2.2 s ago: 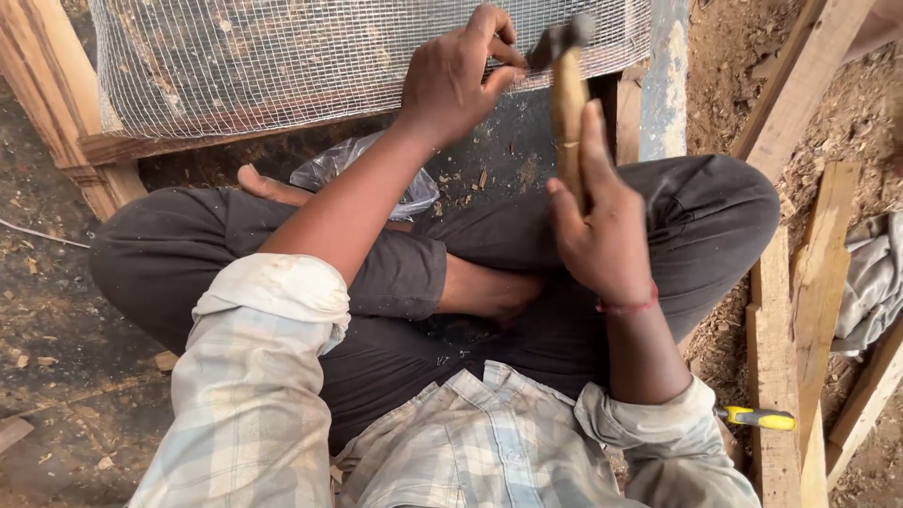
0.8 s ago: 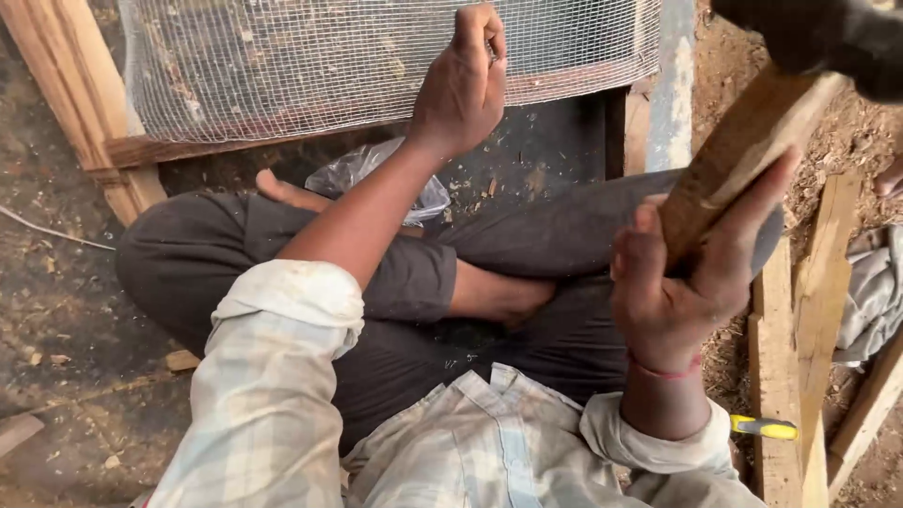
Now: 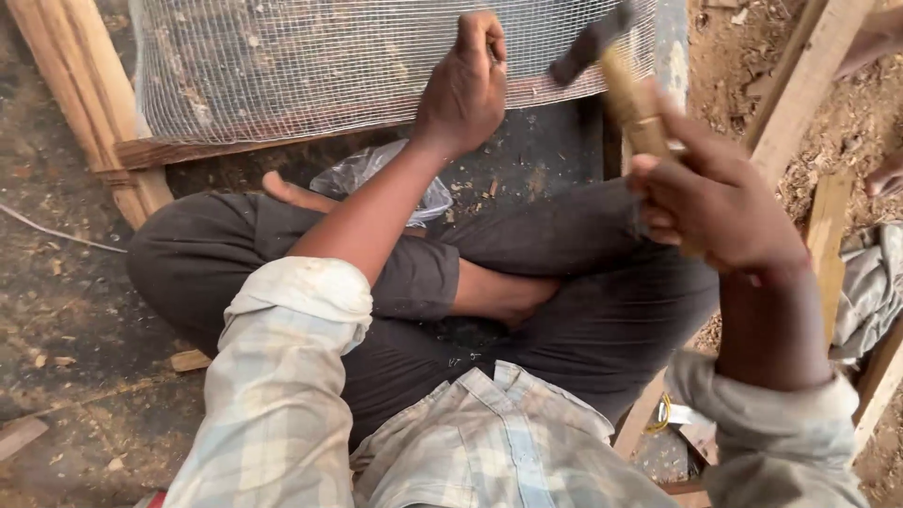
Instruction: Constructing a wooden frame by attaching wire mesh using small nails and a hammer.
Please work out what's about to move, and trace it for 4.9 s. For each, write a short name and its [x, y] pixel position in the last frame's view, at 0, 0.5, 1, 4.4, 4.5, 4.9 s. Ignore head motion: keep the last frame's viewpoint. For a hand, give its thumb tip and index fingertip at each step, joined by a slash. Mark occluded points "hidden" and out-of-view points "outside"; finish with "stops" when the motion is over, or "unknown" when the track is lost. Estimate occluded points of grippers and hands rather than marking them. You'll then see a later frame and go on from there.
hammer with wooden handle: [628, 92] [573, 117] [579, 121] [495, 132] [495, 132] [501, 127]
left hand: [491, 61]/[487, 36] [494, 65]/[490, 37] [422, 175]/[422, 176] unknown
right hand: [641, 162]/[637, 81] [560, 200]/[605, 131] [563, 196]/[597, 116] [513, 202]/[519, 121] [514, 201]/[521, 120] [517, 197]/[527, 116]

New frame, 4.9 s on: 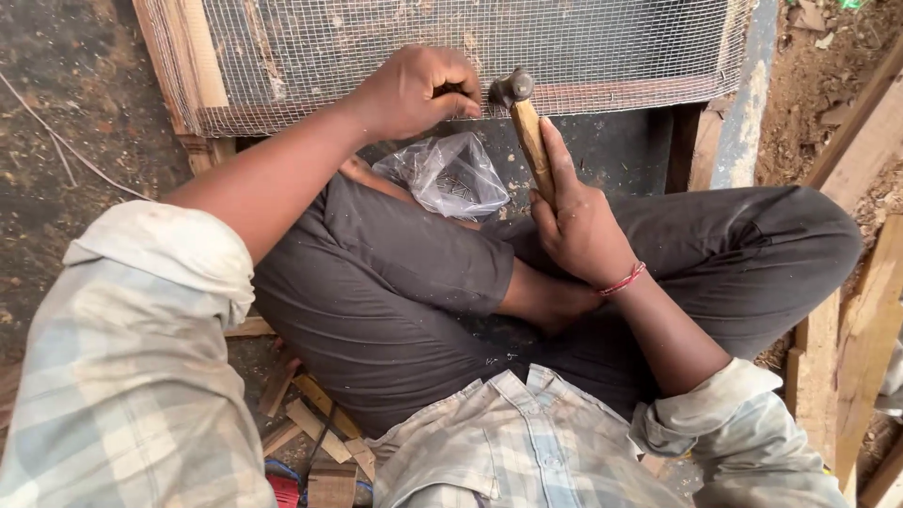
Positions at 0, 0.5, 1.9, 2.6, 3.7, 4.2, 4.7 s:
hammer with wooden handle: [528, 127] [526, 127] [525, 122] [531, 125] [521, 147] [514, 147] [495, 123]
small nail: hidden [475, 85] [467, 98] [461, 105] hidden hidden hidden
left hand: [477, 109]/[473, 101] [477, 85]/[470, 73] [462, 95]/[466, 66] [457, 102]/[444, 66] [459, 126]/[444, 50] [461, 127]/[444, 50] [457, 126]/[445, 39]
right hand: [534, 197]/[554, 119] [533, 199]/[553, 117] [529, 197]/[554, 115] [528, 205]/[562, 128] [511, 206]/[517, 180] [520, 194]/[540, 132] [521, 168]/[535, 79]

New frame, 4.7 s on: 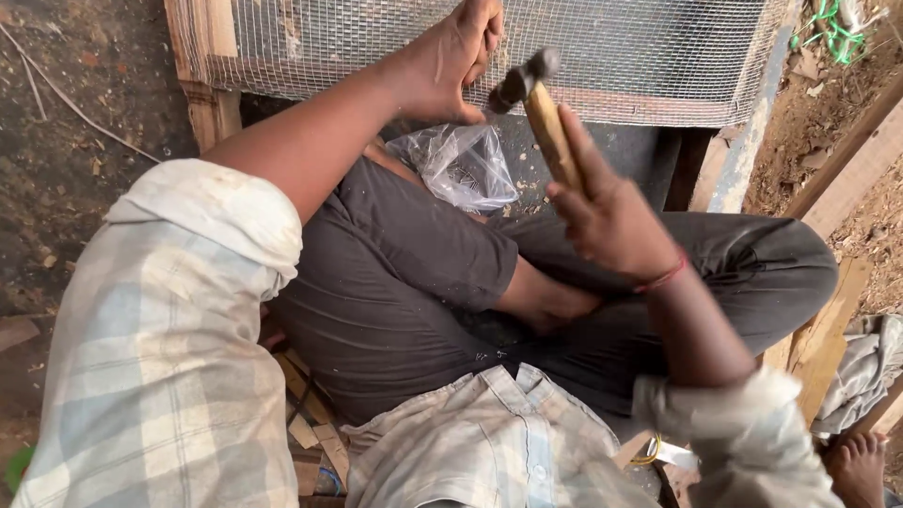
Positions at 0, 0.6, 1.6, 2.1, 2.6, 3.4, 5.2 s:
hammer with wooden handle: [545, 120] [563, 114] [595, 93] [530, 170] [511, 244] [597, 255] [581, 230]
wooden frame with wire mesh: [515, 40] [515, 40] [515, 40] [515, 40] [505, 34] [588, 26] hidden
left hand: [490, 119]/[501, 29] [483, 109]/[497, 26] [482, 109]/[494, 31] [479, 121]/[501, 26] [238, 199]/[250, 174] [171, 189]/[135, 166] unknown
right hand: [565, 169]/[592, 83] [573, 175]/[568, 103] [576, 179]/[606, 98] [541, 191]/[557, 118] [545, 195]/[558, 118] [590, 184]/[633, 111] [573, 152]/[599, 96]

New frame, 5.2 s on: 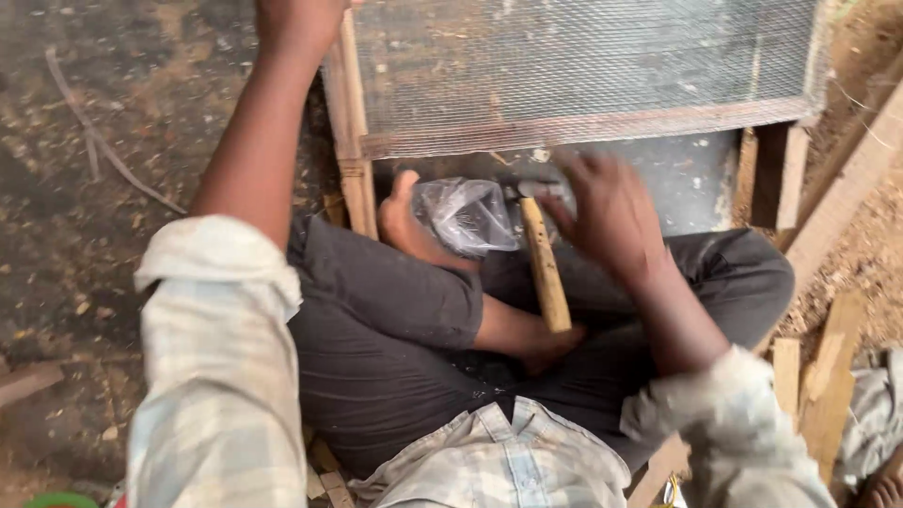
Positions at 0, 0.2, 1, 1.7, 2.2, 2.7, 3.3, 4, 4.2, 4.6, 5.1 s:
hammer with wooden handle: [539, 240] [539, 240] [539, 240] [539, 240] [539, 240] [539, 240] [539, 240] [539, 240] [511, 244] [521, 214] [540, 159]
small nail: hidden hidden hidden hidden [473, 192] [474, 125] [464, 129] [464, 139] [459, 138] [461, 133] [473, 132]
right hand: [539, 203]/[556, 156] [521, 172]/[539, 94] [498, 249]/[487, 226] [446, 236]/[448, 240] [475, 203]/[473, 209] [471, 185]/[483, 113] [470, 189]/[480, 115] [482, 211]/[507, 139] [485, 250]/[519, 203] [519, 225]/[512, 185] [542, 203]/[566, 143]

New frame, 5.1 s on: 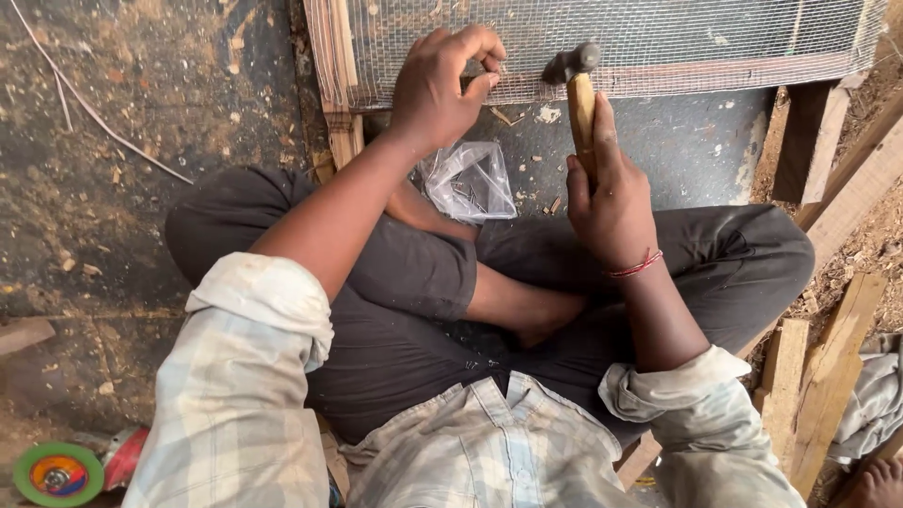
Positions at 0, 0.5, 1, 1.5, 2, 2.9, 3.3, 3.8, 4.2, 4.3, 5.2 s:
hammer with wooden handle: [581, 106] [596, 95] [596, 77] [568, 81] [598, 72] [732, 77] [573, 87] [559, 45] [560, 24] [628, 34] [557, 154]
small nail: [502, 75] [523, 83] [524, 82] [517, 86] [519, 86] hidden hidden hidden hidden hidden hidden
left hand: [498, 76]/[498, 56] [521, 81]/[517, 67] [521, 81]/[515, 65] [514, 83]/[503, 58] [511, 81]/[503, 54] [469, 69]/[474, 42] [468, 66]/[475, 41] [464, 68]/[473, 41] [466, 61]/[475, 40] [468, 61]/[477, 38] [479, 181]/[475, 183]
right hand: [574, 159]/[610, 90] [571, 161]/[601, 89] [569, 156]/[605, 86] [569, 164]/[603, 93] [588, 162]/[632, 90] [639, 178]/[712, 96] [577, 171]/[609, 98] [609, 134]/[624, 47] [634, 118]/[622, 45] [653, 111]/[672, 18] [578, 169]/[593, 98]

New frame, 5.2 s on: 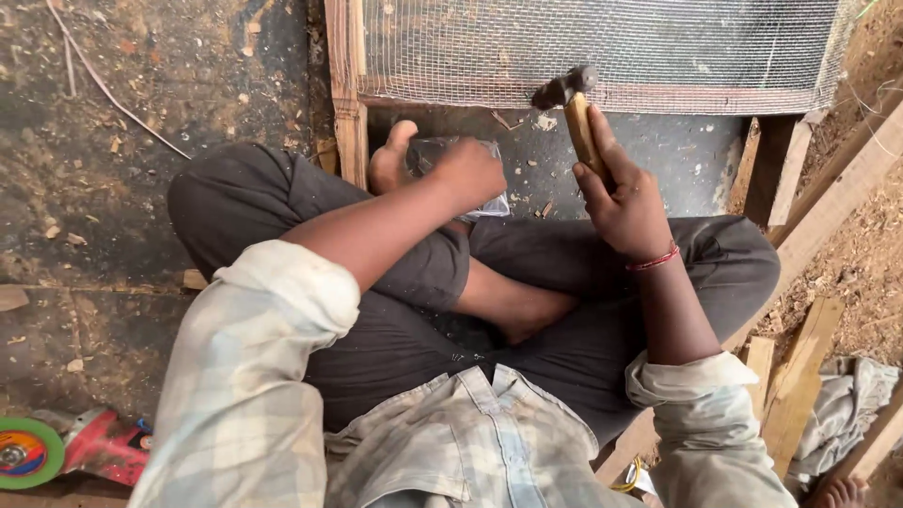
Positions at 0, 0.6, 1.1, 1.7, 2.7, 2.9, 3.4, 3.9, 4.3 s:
hammer with wooden handle: [580, 124] [581, 122] [583, 122] [587, 117] [485, 72] [469, 91] [509, 64] [528, 69] [681, 54]
small nail: hidden hidden hidden [451, 81] [438, 86] [434, 88] hidden hidden hidden
left hand: [477, 186]/[473, 188] [495, 179]/[481, 186] [453, 63]/[457, 62] [449, 70]/[447, 72] [436, 75]/[431, 36] [430, 77]/[428, 29] [415, 107]/[402, 9] [410, 103]/outside [416, 101]/outside
right hand: [577, 171]/[593, 107] [579, 169]/[596, 104] [581, 164]/[597, 100] [582, 158]/[599, 96] [492, 141]/[507, 66] [492, 143]/[499, 77] [522, 131]/[541, 60] [536, 142]/[550, 96] [587, 131]/[676, 51]

